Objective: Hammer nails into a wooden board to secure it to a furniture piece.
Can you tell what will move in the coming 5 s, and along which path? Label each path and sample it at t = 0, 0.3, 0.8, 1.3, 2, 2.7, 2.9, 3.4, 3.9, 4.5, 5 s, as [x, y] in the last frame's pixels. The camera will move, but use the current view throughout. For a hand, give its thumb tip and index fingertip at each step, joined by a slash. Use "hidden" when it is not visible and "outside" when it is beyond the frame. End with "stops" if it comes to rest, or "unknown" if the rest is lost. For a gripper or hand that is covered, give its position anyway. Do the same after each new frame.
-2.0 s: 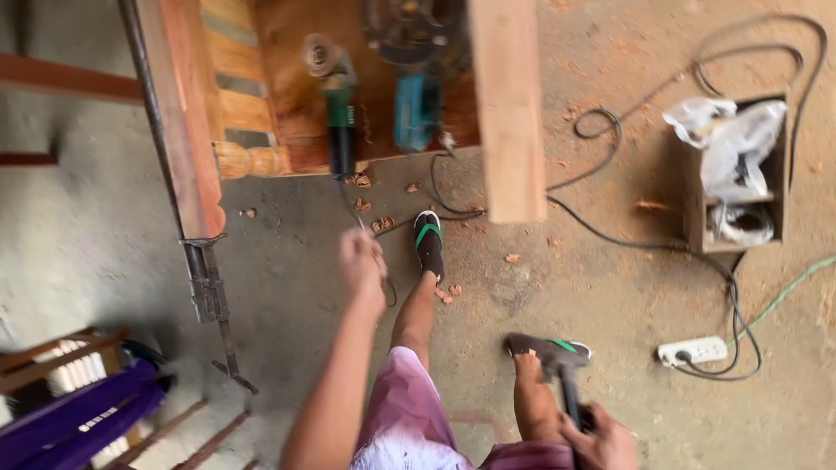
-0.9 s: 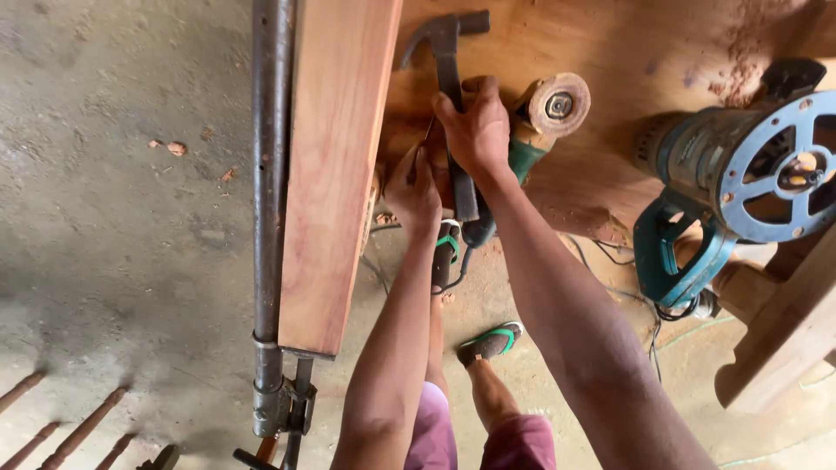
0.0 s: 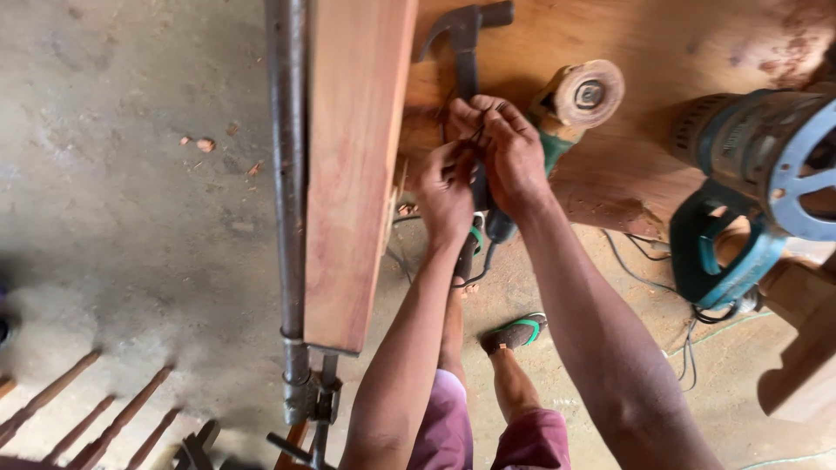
claw hammer with black handle: [468, 81] [466, 94] [466, 94] [477, 120] [595, 427] [455, 424] [432, 424] [428, 421] outside [413, 383] [476, 402]
thin steel nail: hidden hidden hidden hidden [346, 250] [357, 241] [358, 247] [361, 247] stops
thin steel nail: hidden [488, 106] [490, 62] hidden hidden hidden hidden hidden hidden hidden hidden
left hand: [466, 151]/[465, 142] [454, 175]/[465, 173] [417, 385]/[414, 365] [292, 265]/[292, 252] [344, 259]/[349, 255] [348, 256]/[351, 252] [342, 260]/[348, 261] [341, 264]/[347, 258] [344, 266]/[352, 261] [338, 257]/[343, 264] [367, 272]/[332, 265]
right hand: [492, 111]/[473, 105] [498, 84]/[482, 80] [468, 116]/[525, 74] [472, 131]/[492, 132] [542, 437]/[555, 407] [490, 454]/[508, 441] [474, 444]/[496, 427] [471, 448]/[495, 451] outside [468, 428]/[494, 437] [500, 435]/[523, 445]

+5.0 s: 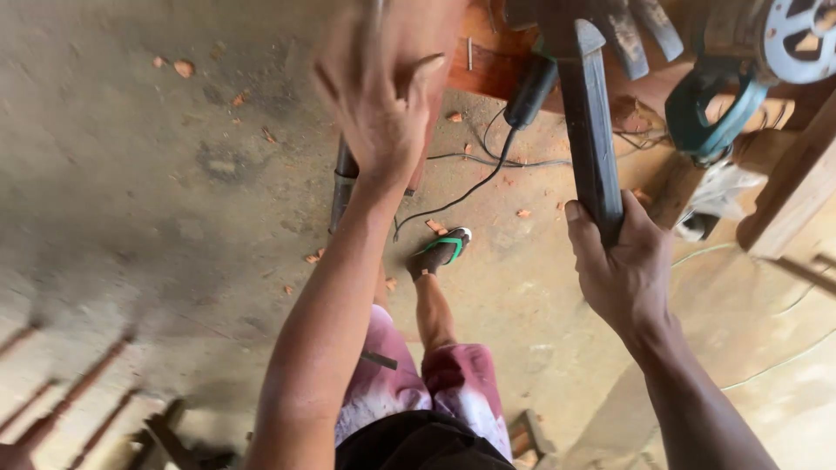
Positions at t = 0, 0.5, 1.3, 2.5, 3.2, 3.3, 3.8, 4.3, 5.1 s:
claw hammer with black handle: [588, 104] [604, 210] [610, 214] [629, 200] [638, 163] [634, 157] [633, 134] [583, 152] [587, 105]
left hand: [442, 60]/[413, 42] [440, 97]/[342, 57] [442, 101]/[357, 58] [435, 100]/[361, 59] [446, 95]/[370, 46] [445, 89]/[367, 40] [441, 76]/[345, 39] [442, 88]/[336, 49] [443, 89]/[333, 55]
right hand: [571, 205]/[588, 219] [584, 280]/[584, 293] [592, 279]/[591, 291] [616, 264]/[612, 277] [631, 240]/[635, 252] [632, 238]/[639, 249] [612, 224]/[635, 229] [567, 242]/[562, 232] [569, 196]/[580, 206]

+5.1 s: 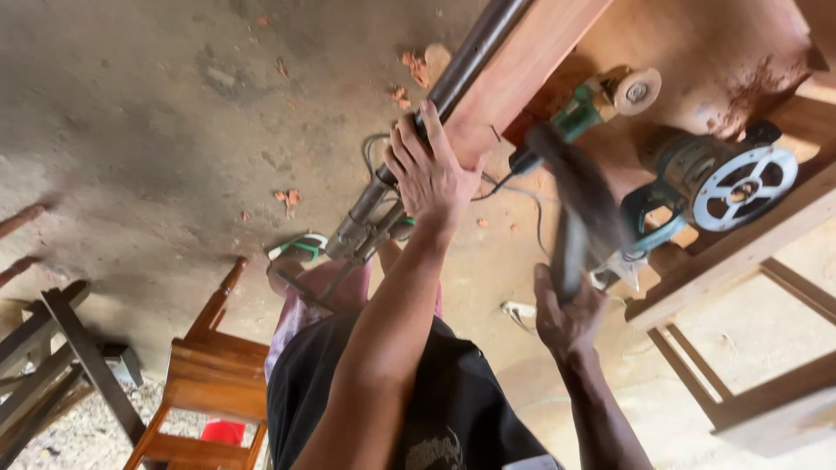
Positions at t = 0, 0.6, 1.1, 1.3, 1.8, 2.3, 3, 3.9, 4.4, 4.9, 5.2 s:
claw hammer with black handle: [575, 215] [528, 201] [584, 220] [526, 196] [612, 217] [558, 257] [588, 290] [576, 213] [550, 210] [555, 187] [537, 184]
right hand: [540, 270]/[543, 277] [529, 275]/[529, 273] [534, 261]/[540, 276] [527, 261]/[530, 254] [545, 272]/[544, 259] [530, 253]/[541, 253] [547, 267]/[548, 265] [531, 254]/[540, 263] [536, 241]/[548, 245] [532, 245]/[543, 249] [529, 249]/[536, 256]

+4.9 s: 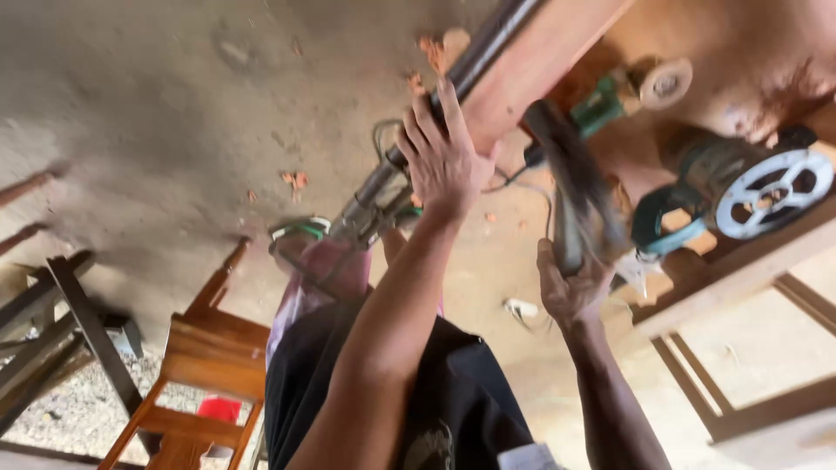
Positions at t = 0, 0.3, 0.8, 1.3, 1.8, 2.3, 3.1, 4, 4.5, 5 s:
claw hammer with black handle: [572, 189] [553, 186] [579, 227] [469, 267] [448, 225] [440, 224] [440, 287] [516, 286] [532, 262] [533, 212]
left hand: [499, 152]/[440, 89] [497, 152]/[439, 94] [497, 151]/[445, 92] [492, 152]/[468, 105] [493, 150]/[465, 102] [564, 204]/[576, 194] [580, 18]/[576, 17] [497, 114]/[499, 108] [499, 111]/[501, 105] [493, 105]/[499, 102]
right hand: [545, 247]/[555, 253] [540, 253]/[547, 260] [541, 282]/[549, 302] [451, 299]/[445, 315] [424, 241]/[420, 249] [417, 237]/[413, 239] [413, 297]/[406, 306] [463, 315]/[457, 330] [461, 299]/[459, 307] [474, 271]/[480, 265]

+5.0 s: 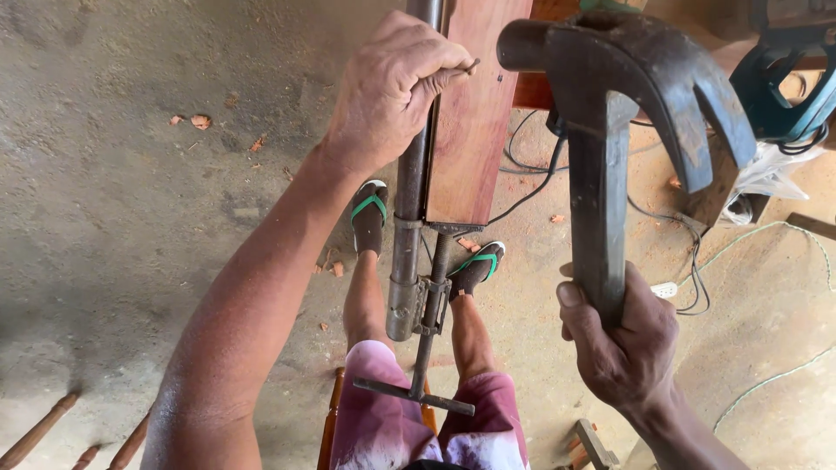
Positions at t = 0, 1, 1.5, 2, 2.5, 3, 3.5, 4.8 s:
claw hammer with black handle: [601, 163] [561, 185] [588, 164] [655, 193] outside outside [641, 207] [547, 181]
thin steel nail: [470, 65] [459, 90] [466, 83] stops
left hand: [462, 72]/[465, 62] [447, 81]/[465, 76] [441, 79]/[465, 71] [469, 108]/[437, 41] [455, 188]/[437, 120] [454, 188]/[451, 145] [441, 187]/[443, 147] [445, 191]/[445, 160]
right hand: [572, 287]/[574, 274] [562, 278]/[574, 282] [571, 280]/[584, 288] [574, 288]/[578, 297] [605, 314]/[587, 334] [625, 316]/[597, 312] [572, 290]/[561, 312] [532, 270]/[546, 286]

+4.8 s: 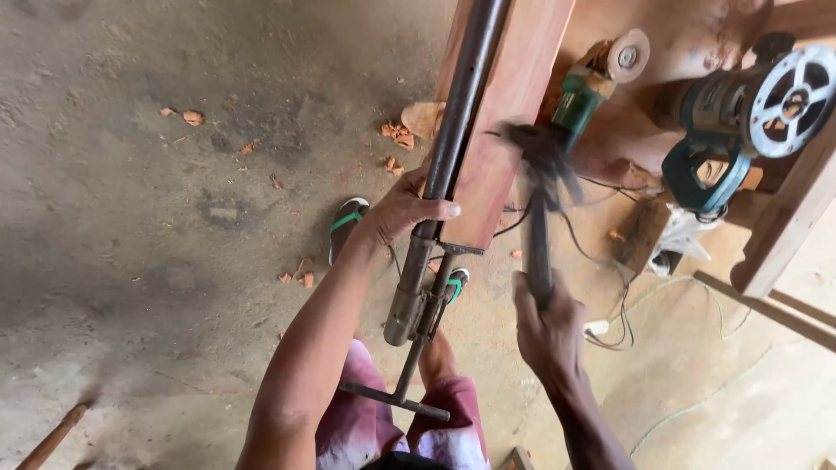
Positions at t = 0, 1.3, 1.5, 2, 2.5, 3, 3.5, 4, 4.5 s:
claw hammer with black handle: [539, 209] [542, 189] [754, 355] [731, 353] [527, 194] [541, 186] [662, 207] [611, 238] [543, 360]
left hand: [458, 207]/[459, 182] [449, 206]/[449, 186] [453, 209]/[448, 193] [450, 203]/[455, 174] [456, 201]/[455, 166] [454, 207]/[458, 173] [451, 205]/[451, 178] [454, 207]/[453, 185] [480, 130]/[467, 125]
right hand: [522, 278]/[531, 293] [528, 258]/[535, 281] [630, 315]/[600, 305] [573, 296]/[557, 302] [516, 265]/[521, 277] [525, 262]/[526, 277] [560, 279]/[547, 291] [566, 299]/[559, 318] [520, 381]/[508, 404]

